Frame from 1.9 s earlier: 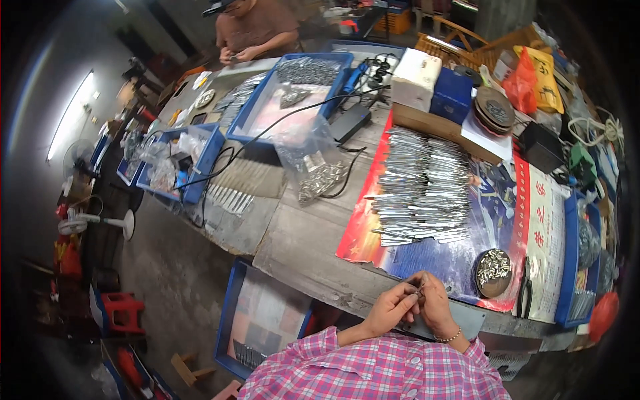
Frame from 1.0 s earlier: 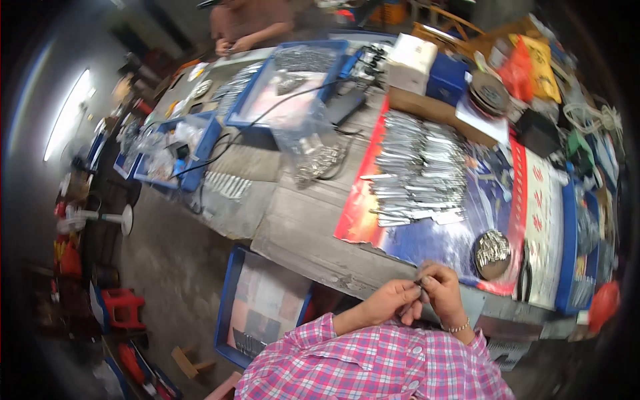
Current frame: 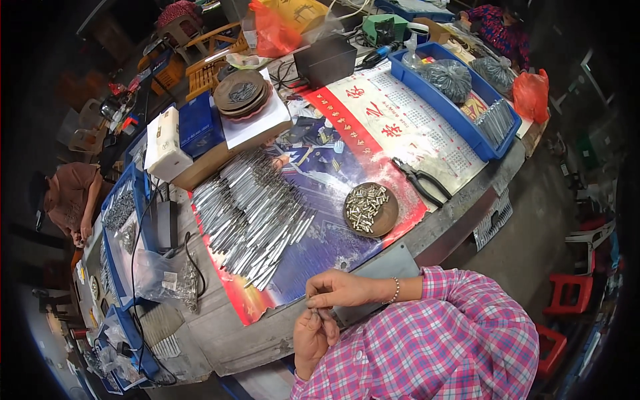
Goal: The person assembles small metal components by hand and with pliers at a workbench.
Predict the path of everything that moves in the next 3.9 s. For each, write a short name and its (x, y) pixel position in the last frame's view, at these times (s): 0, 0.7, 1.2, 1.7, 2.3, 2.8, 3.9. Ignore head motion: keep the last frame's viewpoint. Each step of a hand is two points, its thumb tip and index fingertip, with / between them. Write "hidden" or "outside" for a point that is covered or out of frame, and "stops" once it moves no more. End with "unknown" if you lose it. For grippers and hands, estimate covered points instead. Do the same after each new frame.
thin silver metal rod: (315, 313) (317, 314) (323, 307) (322, 306) (323, 299) (325, 298) (327, 309)
left hand: (310, 315)/(325, 317) (307, 315)/(324, 321) (325, 305)/(327, 302) (320, 308)/(335, 311) (326, 301)/(339, 302) (329, 300)/(343, 305) (325, 310)/(339, 312)
right hand: (310, 303)/(315, 305) (311, 308)/(315, 307) (318, 298)/(322, 294) (320, 300)/(322, 299) (319, 293)/(324, 292) (323, 293)/(330, 291) (321, 301)/(326, 300)

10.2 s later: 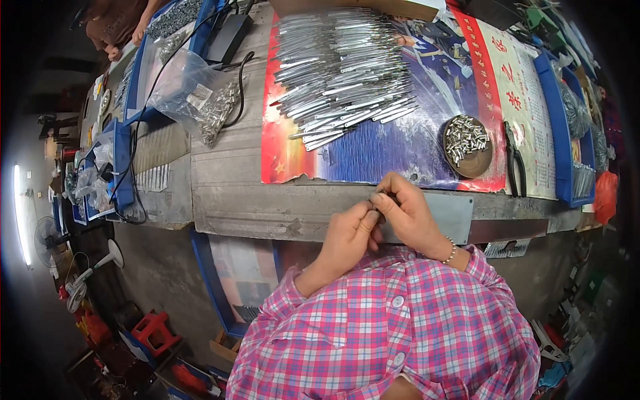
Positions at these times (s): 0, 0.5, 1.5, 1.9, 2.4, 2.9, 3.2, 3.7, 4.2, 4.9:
thin silver metal rod: (375, 210) (372, 206) (377, 213) (379, 215) (380, 212) (373, 208) (363, 201) (365, 196) stops
left hand: (378, 212)/(384, 223) (376, 206)/(378, 216) (372, 216)/(382, 240) (373, 219)/(381, 243) (375, 216)/(383, 239) (367, 212)/(377, 232) (360, 206)/(373, 223) (366, 203)/(378, 219) (364, 200)/(378, 214) (368, 198)/(379, 213)
right hand: (376, 201)/(380, 204) (372, 198)/(377, 200) (420, 158)/(413, 162) (393, 192)/(390, 194) (391, 192)/(389, 193) (394, 176)/(392, 185) (367, 195)/(365, 195) (370, 193)/(368, 193) (370, 188)/(369, 192) (371, 186)/(371, 189)

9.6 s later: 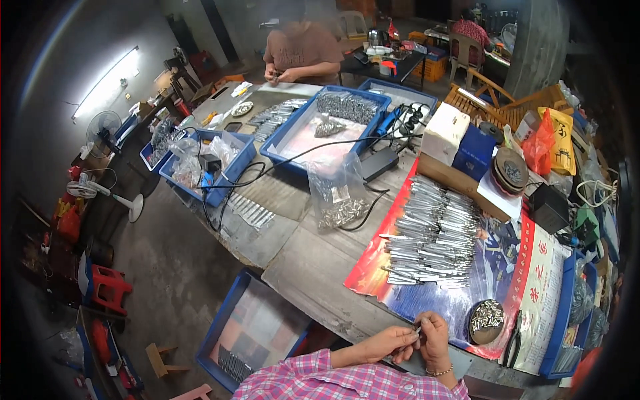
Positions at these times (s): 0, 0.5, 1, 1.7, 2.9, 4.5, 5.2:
left hand: (416, 333)/(415, 347) (416, 332)/(415, 345) (414, 334)/(414, 347) (412, 332)/(412, 347) (409, 337)/(412, 352) (407, 340)/(408, 343) (404, 323)/(410, 324)
right hand: (425, 318)/(419, 322) (426, 317)/(419, 321) (423, 319)/(418, 321) (423, 318)/(418, 320) (425, 326)/(419, 328) (413, 330)/(413, 332) (405, 337)/(391, 336)

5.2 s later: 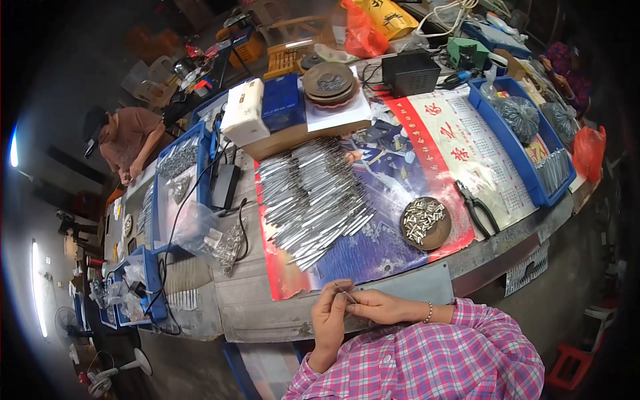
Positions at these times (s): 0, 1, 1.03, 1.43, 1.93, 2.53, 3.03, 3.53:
right hand: (349, 307)/(342, 313) (343, 313)/(344, 321) (343, 315)/(345, 322) (340, 314)/(344, 321) (347, 313)/(340, 317) (349, 309)/(347, 317) (352, 310)/(354, 320) (345, 312)/(345, 322)

